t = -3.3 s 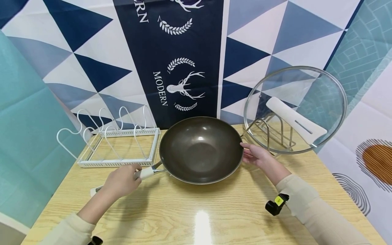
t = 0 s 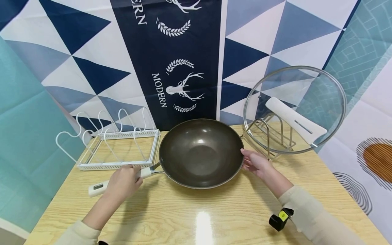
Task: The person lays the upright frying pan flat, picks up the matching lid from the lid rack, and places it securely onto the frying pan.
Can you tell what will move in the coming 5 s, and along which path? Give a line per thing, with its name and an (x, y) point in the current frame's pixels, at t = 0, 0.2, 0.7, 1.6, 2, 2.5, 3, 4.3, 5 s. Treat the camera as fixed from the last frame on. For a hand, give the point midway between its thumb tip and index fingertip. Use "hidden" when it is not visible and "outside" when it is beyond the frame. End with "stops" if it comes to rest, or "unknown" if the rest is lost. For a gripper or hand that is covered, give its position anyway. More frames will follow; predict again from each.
right hand: (245, 151) (245, 151) (246, 152) (246, 154) (246, 154) (247, 156) (247, 157) (248, 159) (250, 161)

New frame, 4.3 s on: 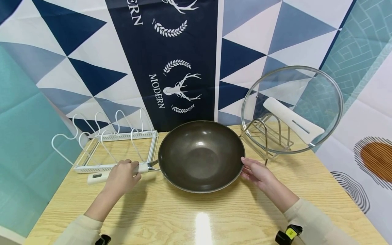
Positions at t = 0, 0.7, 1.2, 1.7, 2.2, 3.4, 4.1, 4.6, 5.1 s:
left hand: (144, 170) (145, 169) (145, 168) (146, 168) (145, 169) (145, 167) (145, 167) (156, 159) (180, 152)
right hand: (246, 159) (248, 162) (246, 161) (246, 162) (245, 161) (245, 162) (245, 163) (248, 165) (263, 162)

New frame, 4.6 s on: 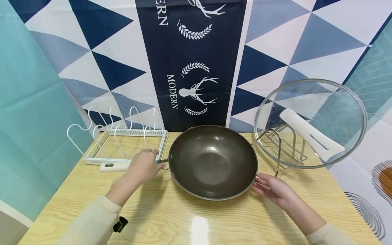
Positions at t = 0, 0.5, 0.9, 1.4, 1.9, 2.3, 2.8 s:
left hand: (167, 159) (192, 155) (205, 147) (221, 138) (233, 135) (244, 129) (260, 125)
right hand: (260, 174) (275, 173) (278, 171) (288, 161) (296, 150) (309, 137) (318, 131)

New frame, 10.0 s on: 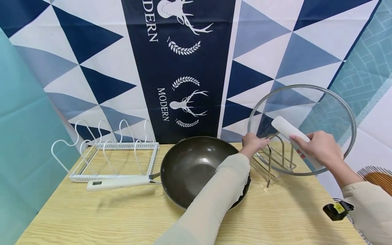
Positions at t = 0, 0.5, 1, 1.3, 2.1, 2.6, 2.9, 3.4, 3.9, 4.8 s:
glass lid with white handle: (301, 131) (303, 131) (302, 130) (303, 130) (306, 130) (308, 133) (308, 133) (308, 131) (310, 130) (313, 127)
right hand: (303, 143) (303, 144) (303, 142) (304, 142) (306, 142) (308, 146) (309, 145) (309, 144) (312, 142) (315, 139)

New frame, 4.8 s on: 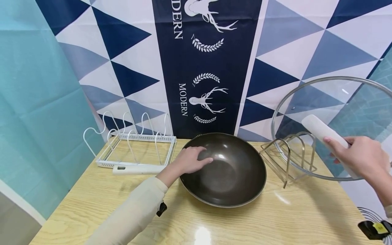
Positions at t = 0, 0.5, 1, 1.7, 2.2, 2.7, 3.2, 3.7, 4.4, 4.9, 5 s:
glass lid with white handle: (339, 129) (340, 129) (344, 126) (344, 124) (345, 124) (346, 120) (348, 116) (354, 112) (354, 107) (345, 105) (344, 106)
left hand: (215, 153) (203, 157) (192, 156) (180, 168) (172, 172) (167, 171) stops
right hand: (341, 143) (343, 142) (347, 140) (346, 140) (347, 139) (348, 138) (348, 134) (354, 131) (353, 129) (346, 131) (345, 130)

